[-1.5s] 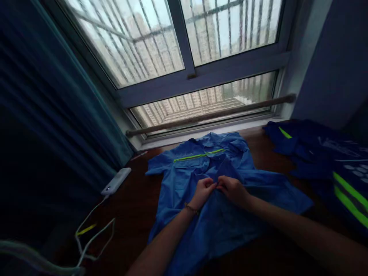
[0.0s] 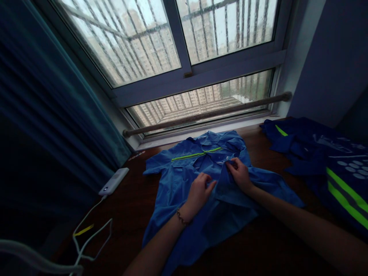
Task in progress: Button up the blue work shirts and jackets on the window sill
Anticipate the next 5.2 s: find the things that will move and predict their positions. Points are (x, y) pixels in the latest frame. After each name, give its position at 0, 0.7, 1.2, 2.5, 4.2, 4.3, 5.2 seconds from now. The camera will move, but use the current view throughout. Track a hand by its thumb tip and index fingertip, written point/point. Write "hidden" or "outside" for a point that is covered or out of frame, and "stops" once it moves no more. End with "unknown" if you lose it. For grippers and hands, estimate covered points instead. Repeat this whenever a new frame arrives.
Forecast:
light blue work shirt: (206, 192) (206, 189) (205, 189) (203, 198) (123, 189) stops
dark blue jacket with reflective stripe: (325, 162) (325, 162) (325, 162) (325, 162) (354, 169) (350, 169) (227, 210)
left hand: (213, 181)/(213, 182) (215, 184)/(211, 186) (217, 184)/(212, 187) (220, 199)/(216, 172) (192, 195)/(193, 180) (193, 196)/(195, 181) (166, 169)/(166, 162)
right hand: (227, 163)/(229, 162) (217, 186)/(212, 185) (215, 187)/(216, 190) (213, 187)/(206, 185) (294, 140)/(296, 146) (292, 139)/(296, 145) (233, 152)/(226, 136)

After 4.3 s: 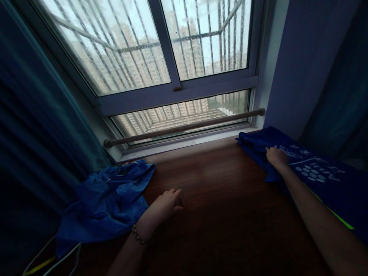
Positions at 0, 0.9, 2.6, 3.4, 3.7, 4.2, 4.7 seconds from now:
dark blue jacket with reflective stripe: (305, 172) (206, 211) hidden (216, 201) stops
left hand: (179, 209)/(182, 192) (152, 180)/(152, 174) unknown
right hand: (266, 148)/(269, 153) (215, 161)/(209, 147) (278, 140)/(281, 134) (210, 177)/(211, 177) (211, 175)/(209, 170) (211, 170)/(209, 166) (222, 145)/(224, 145)

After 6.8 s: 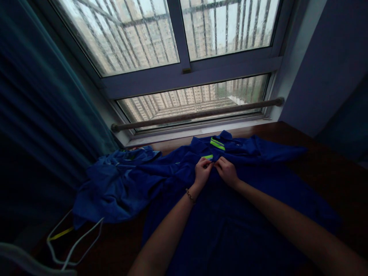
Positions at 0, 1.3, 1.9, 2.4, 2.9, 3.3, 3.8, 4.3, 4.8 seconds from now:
left hand: (215, 164)/(214, 166) (214, 169)/(210, 171) (211, 172)/(209, 177) (217, 173)/(218, 175) (222, 189)/(218, 191) (217, 187)/(217, 191) (214, 189)/(216, 190) (217, 190)/(215, 194) (216, 191)/(218, 195)
right hand: (217, 164)/(217, 167) (214, 175)/(209, 174) (212, 175)/(214, 176) (216, 172)/(217, 172) (232, 159)/(234, 163) (225, 186)/(227, 184) (220, 192)/(216, 190) (220, 193)/(220, 193) (220, 192)/(220, 191)

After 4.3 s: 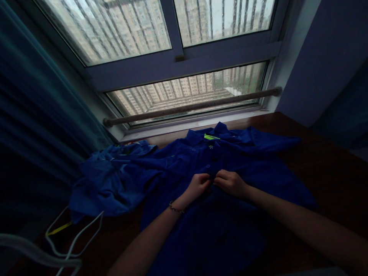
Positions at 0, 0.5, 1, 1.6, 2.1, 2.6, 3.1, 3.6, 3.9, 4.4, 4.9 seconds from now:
left hand: (213, 181)/(211, 185) (212, 182)/(214, 185) (214, 183)/(215, 185) (214, 186)/(217, 184) (214, 184)/(215, 186) (216, 185)/(217, 187) (195, 164)/(195, 166) (228, 194)/(227, 178) (225, 187)/(223, 182) (213, 179)/(211, 179) (215, 180)/(212, 180)
right hand: (216, 184)/(216, 184) (216, 183)/(217, 182) (217, 185)/(210, 180) (217, 184)/(219, 183) (216, 186)/(213, 181) (216, 184)/(217, 183) (227, 164)/(228, 166) (229, 159)/(230, 161) (228, 160)/(229, 163) (221, 185)/(220, 185) (220, 186)/(216, 186)

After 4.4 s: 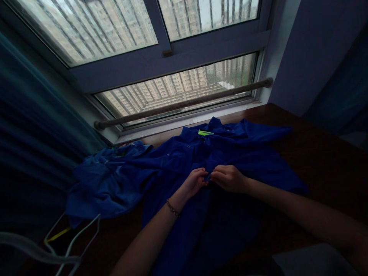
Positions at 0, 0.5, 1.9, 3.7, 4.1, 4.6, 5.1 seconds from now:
dark blue jacket with reflective stripe: (209, 184) (209, 183) (210, 183) (210, 182) (211, 185) (206, 175) (94, 142)
left hand: (208, 173)/(206, 173) (209, 174)/(207, 175) (210, 179)/(215, 179) (176, 174)/(162, 154) (199, 187)/(189, 160) (196, 170)/(199, 160) (92, 149)/(74, 143)
right hand: (215, 178)/(214, 178) (214, 179)/(211, 180) (214, 176)/(211, 176) (235, 142)/(238, 132) (219, 161)/(217, 153) unknown

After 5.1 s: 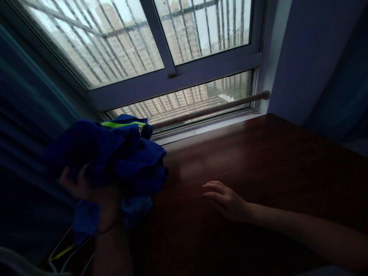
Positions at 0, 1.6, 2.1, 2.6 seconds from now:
dark blue jacket with reflective stripe: (109, 157) (124, 189) stops
left hand: (108, 164)/(93, 159) (246, 239)/(248, 209) (244, 238)/(248, 208) (239, 240)/(244, 211)
right hand: (214, 203)/(205, 197) (197, 204)/(201, 193) unknown

